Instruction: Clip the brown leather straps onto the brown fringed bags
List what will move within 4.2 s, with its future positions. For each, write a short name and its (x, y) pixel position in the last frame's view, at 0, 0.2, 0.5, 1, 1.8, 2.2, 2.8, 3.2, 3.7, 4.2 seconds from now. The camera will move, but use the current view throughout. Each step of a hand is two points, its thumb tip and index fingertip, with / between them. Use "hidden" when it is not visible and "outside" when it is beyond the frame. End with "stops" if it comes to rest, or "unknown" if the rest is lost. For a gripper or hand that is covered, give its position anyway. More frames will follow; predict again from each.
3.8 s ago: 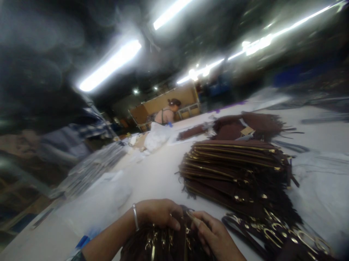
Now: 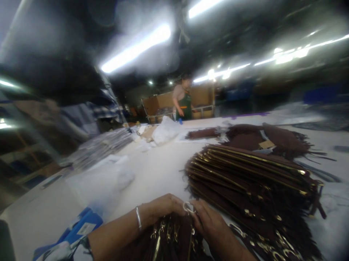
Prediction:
brown leather strap with gold clasp: (190, 210) (188, 209) (187, 210) (195, 215) hidden hidden hidden hidden hidden hidden
brown leather strap with gold clasp: hidden hidden hidden hidden hidden outside outside (233, 249) (216, 227) (205, 220)
left hand: (185, 216)/(189, 215) (182, 216)/(188, 214) (180, 216)/(188, 213) (188, 215)/(186, 219) (187, 216)/(195, 222) (190, 209)/(189, 216) (188, 201)/(186, 212) (189, 207)/(183, 216) (178, 211)/(185, 208) (184, 209)/(185, 218)
right hand: (195, 215)/(187, 205) (193, 215)/(187, 204) (192, 216)/(185, 204) (203, 220)/(195, 205) outside outside outside (237, 240)/outside (217, 223)/(210, 232) (205, 213)/(208, 239)

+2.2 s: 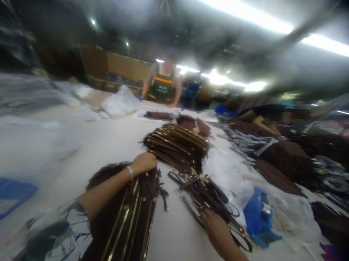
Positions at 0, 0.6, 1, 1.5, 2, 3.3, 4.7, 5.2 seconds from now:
brown leather strap with gold clasp: (195, 214) (184, 194) (178, 170) (172, 164) (166, 162) (185, 173) (156, 164) (183, 183)
left hand: (155, 160)/(153, 164) (156, 154)/(153, 161) (159, 155)/(154, 161) (150, 158)/(155, 157) (154, 158)/(154, 162) (155, 158)/(154, 162) (149, 162)/(151, 164) (149, 162)/(149, 164)
right hand: (207, 219)/(202, 220) (183, 195)/(183, 198) (181, 165)/(176, 177) (173, 161)/(168, 167) (167, 158)/(167, 170) (158, 168)/(155, 165) (159, 165)/(153, 165) (160, 170)/(153, 171)

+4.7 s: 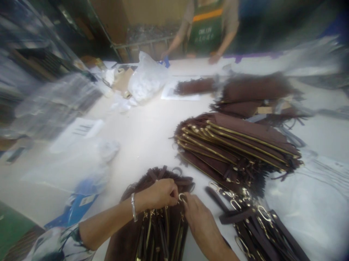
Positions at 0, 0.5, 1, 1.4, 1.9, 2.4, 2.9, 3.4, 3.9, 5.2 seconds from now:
brown leather strap with gold clasp: (184, 200) (226, 257) outside outside (174, 229) hidden hidden hidden hidden hidden
left hand: (175, 201)/(177, 201) (175, 199)/(175, 202) (173, 200)/(174, 203) (176, 198)/(176, 203) (178, 205)/(183, 212) (171, 221)/(180, 211) (176, 216)/(176, 216) (170, 202)/(179, 197) (176, 197)/(179, 198) (180, 196)/(182, 202)
right hand: (189, 205)/(181, 199) (190, 210)/(182, 203) (190, 216)/(184, 207) (189, 216)/(183, 208) (176, 245)/(177, 217) unknown

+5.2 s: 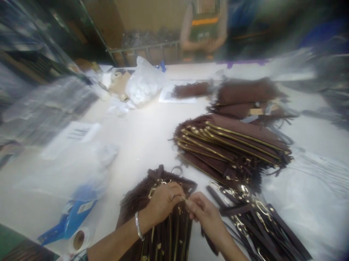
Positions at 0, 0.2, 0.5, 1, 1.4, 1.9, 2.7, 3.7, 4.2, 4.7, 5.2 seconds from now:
brown leather strap with gold clasp: (208, 238) (210, 237) (211, 235) (194, 197) (188, 192) (223, 226) (174, 215) hidden hidden hidden hidden
left hand: (184, 196)/(187, 201) (185, 196)/(187, 202) (184, 196)/(187, 201) (180, 193)/(182, 196) (179, 189)/(178, 195) (177, 189)/(179, 194) (176, 201)/(185, 197) (177, 198)/(171, 202) (177, 203)/(181, 205) (171, 203)/(181, 202) (170, 200)/(175, 199)
right hand: (189, 200)/(190, 207) (186, 199)/(187, 204) (187, 200)/(189, 206) (193, 196)/(192, 195) (189, 193)/(187, 193) (188, 198)/(185, 196) (172, 226)/(167, 218) (185, 223)/(183, 208) (187, 216)/(184, 212) (185, 219)/(183, 217) (188, 212)/(183, 208)

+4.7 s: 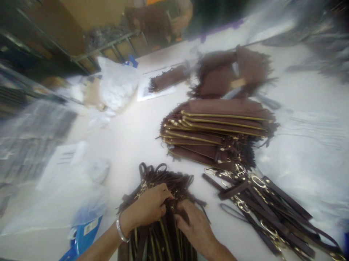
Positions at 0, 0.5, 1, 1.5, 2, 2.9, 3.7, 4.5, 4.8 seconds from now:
brown leather strap with gold clasp: hidden hidden hidden hidden (256, 184) (187, 196) (194, 218) (197, 222) (194, 223)
left hand: (162, 206)/(173, 202) (163, 202)/(168, 199) (161, 201)/(170, 198) (166, 195)/(167, 200) (165, 194)/(166, 198) (168, 198)/(171, 195) (170, 195)/(169, 199) (161, 197)/(168, 196) (168, 198)/(169, 198)
right hand: (181, 217)/(179, 215) (182, 209)/(178, 205) (176, 209)/(169, 201) (235, 190)/(229, 186) (261, 186)/(256, 179) (181, 194)/(180, 186) (174, 191)/(175, 198) (174, 194)/(176, 200) (177, 193)/(176, 195)

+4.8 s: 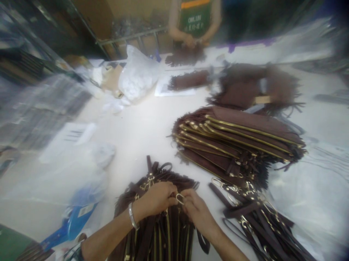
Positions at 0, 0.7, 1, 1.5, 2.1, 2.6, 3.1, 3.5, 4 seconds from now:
brown leather strap with gold clasp: (201, 233) (182, 203) (208, 220) (206, 230) (211, 237) (215, 243) (168, 229) hidden hidden
left hand: (174, 201)/(175, 200) (175, 192)/(171, 199) (175, 192)/(171, 198) (168, 197)/(172, 198) (170, 196)/(171, 200) (169, 195)/(171, 201) (173, 205)/(180, 209) (175, 210)/(169, 210) (170, 200)/(169, 197)
right hand: (185, 197)/(183, 199) (182, 204)/(177, 197) (182, 204)/(177, 195) (182, 203)/(179, 198) (185, 203)/(179, 201) (184, 207)/(178, 204) (173, 241)/(167, 219) (193, 223)/(185, 218) (179, 202)/(176, 197)

